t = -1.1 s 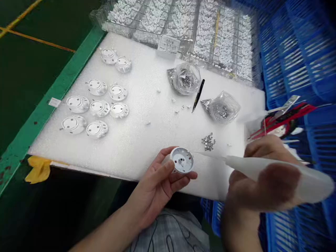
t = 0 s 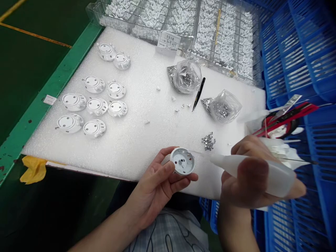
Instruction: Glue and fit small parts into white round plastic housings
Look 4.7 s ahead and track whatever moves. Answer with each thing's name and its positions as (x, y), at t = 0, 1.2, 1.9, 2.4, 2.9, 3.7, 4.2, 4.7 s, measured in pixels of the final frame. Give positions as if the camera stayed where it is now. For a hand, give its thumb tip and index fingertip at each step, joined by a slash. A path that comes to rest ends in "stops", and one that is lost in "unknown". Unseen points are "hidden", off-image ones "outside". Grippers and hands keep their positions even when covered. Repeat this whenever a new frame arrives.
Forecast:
white round plastic housing: (182, 161) (173, 156) (178, 158) (180, 159) (181, 160) (179, 159) (177, 158) (201, 191)
translucent glue squeeze bottle: (258, 173) (191, 133) stops
thin metal rod: (297, 160) (291, 157) (257, 158) (217, 158) (218, 157) (303, 170) outside (301, 163)
left hand: (183, 158)/(177, 152) (168, 154)/(170, 149) (177, 156)/(174, 152) (180, 158)/(174, 151) (180, 160)/(176, 150) (176, 158)/(176, 150) (178, 158)/(174, 147) (202, 206)/(197, 177)
right hand: (255, 161)/(244, 184) (287, 150)/(324, 144) unknown

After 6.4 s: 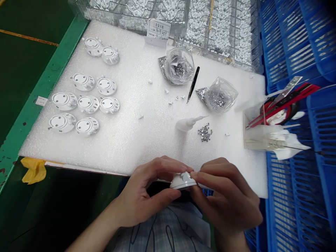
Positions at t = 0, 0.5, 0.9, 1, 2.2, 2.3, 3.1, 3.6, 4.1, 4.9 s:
white round plastic housing: (183, 181) (182, 182) (182, 177) (181, 177) (174, 159) (174, 157) (163, 149) (164, 151) stops
left hand: (182, 188)/(191, 174) (182, 192)/(191, 175) (182, 186)/(189, 171) (182, 186)/(189, 171) (177, 160)/(173, 156) (177, 160)/(174, 156) (166, 148)/(166, 147) (168, 151)/(167, 149) (166, 153)/(166, 151) (172, 154)/(170, 149)
right hand: (192, 177)/(190, 179) (192, 176)/(185, 180) (191, 174)/(183, 177) (191, 173)/(182, 178) (181, 159)/(183, 160) (181, 159)/(183, 159) (237, 19)/(230, 32) unknown

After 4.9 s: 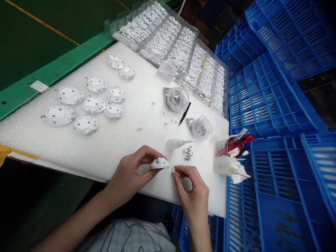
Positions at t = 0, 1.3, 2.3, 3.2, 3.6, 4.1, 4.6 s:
white round plastic housing: (159, 164) (172, 174) stops
small white plastic part: (174, 171) (180, 173) (181, 175) (180, 174) (180, 172) hidden hidden
left hand: (163, 167)/(163, 162) (171, 173)/(176, 173) (169, 174)/(177, 173) (169, 174)/(178, 173) (168, 174)/(176, 172) (172, 178)/(178, 170) (174, 181)/(184, 169)
right hand: (175, 172)/(173, 171) (179, 176)/(182, 172) (180, 178)/(182, 178) (180, 177)/(180, 176) (177, 179)/(181, 175) (175, 178)/(179, 175) (175, 177)/(183, 175)

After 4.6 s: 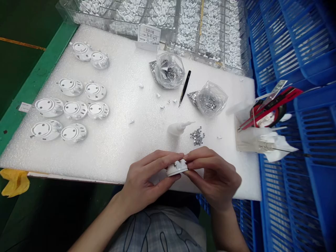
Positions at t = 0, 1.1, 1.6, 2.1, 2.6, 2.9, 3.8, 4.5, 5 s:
white round plastic housing: (177, 168) (177, 168) (176, 169) (176, 171) (178, 171) (179, 171) (177, 174) (179, 175) (176, 171)
left hand: (179, 174)/(188, 160) (180, 173)/(186, 164) (181, 174)/(186, 164) (184, 178)/(186, 166) (185, 182)/(188, 165) (186, 187)/(188, 164) (185, 198)/(183, 165) (189, 208)/(185, 164) (187, 195)/(184, 164)
right hand: (181, 169)/(186, 168) (182, 166)/(186, 163) (181, 165)/(182, 162) (183, 167)/(180, 165) (183, 167)/(184, 166) (185, 166)/(187, 166) (184, 169)/(183, 172) (185, 172)/(185, 171) (183, 164)/(182, 165)

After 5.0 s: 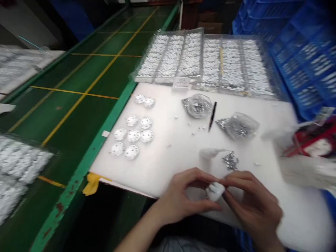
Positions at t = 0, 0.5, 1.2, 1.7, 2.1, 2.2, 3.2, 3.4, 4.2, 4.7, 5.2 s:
white round plastic housing: (215, 192) (217, 193) (215, 195) (202, 173) (202, 171) (202, 172) (203, 173) (203, 173) (200, 170) stops
translucent glue squeeze bottle: (209, 154) (209, 154) (209, 154) (255, 154) (294, 165) (298, 173) (267, 176) (268, 176) (214, 152) (209, 152) (209, 152)
left hand: (231, 216)/(222, 185) (222, 209)/(224, 185) (220, 216)/(215, 186) (199, 165)/(200, 164) (200, 164)/(200, 163) (201, 164)/(201, 164) (204, 163)/(202, 164) (204, 163)/(202, 164) (199, 164)/(200, 164) (198, 164)/(195, 163) (200, 163)/(198, 165)
right hand: (221, 187)/(221, 186) (221, 185)/(221, 184) (234, 170)/(232, 167) (262, 158)/(251, 149) (293, 148)/(283, 168) (286, 157)/(282, 180) (253, 162)/(264, 188) (252, 163)/(264, 188) (207, 152)/(209, 148) outside outside

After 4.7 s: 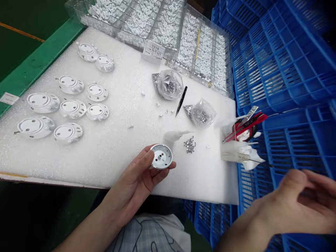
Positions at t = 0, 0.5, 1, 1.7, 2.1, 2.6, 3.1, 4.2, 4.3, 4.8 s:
white round plastic housing: (161, 157) (161, 158) (163, 160) (164, 161) (163, 161) (161, 157) (161, 157) (174, 184) (175, 182) (178, 181)
thin metal rod: (255, 160) (254, 160) (221, 167) (188, 157) (189, 159) hidden hidden (260, 160) stops
left hand: (160, 150)/(158, 149) (162, 149)/(160, 152) (163, 151)/(163, 152) (162, 152)/(165, 153) (163, 151)/(165, 152) (157, 149)/(159, 152) (160, 150)/(162, 148) (180, 193)/(181, 176) (181, 190)/(180, 173) (182, 192)/(176, 177)
right hand: (289, 166)/(309, 167) (262, 157)/(261, 159) (244, 185)/(233, 170) (221, 162)/(208, 157) (228, 164)/(212, 162) unknown

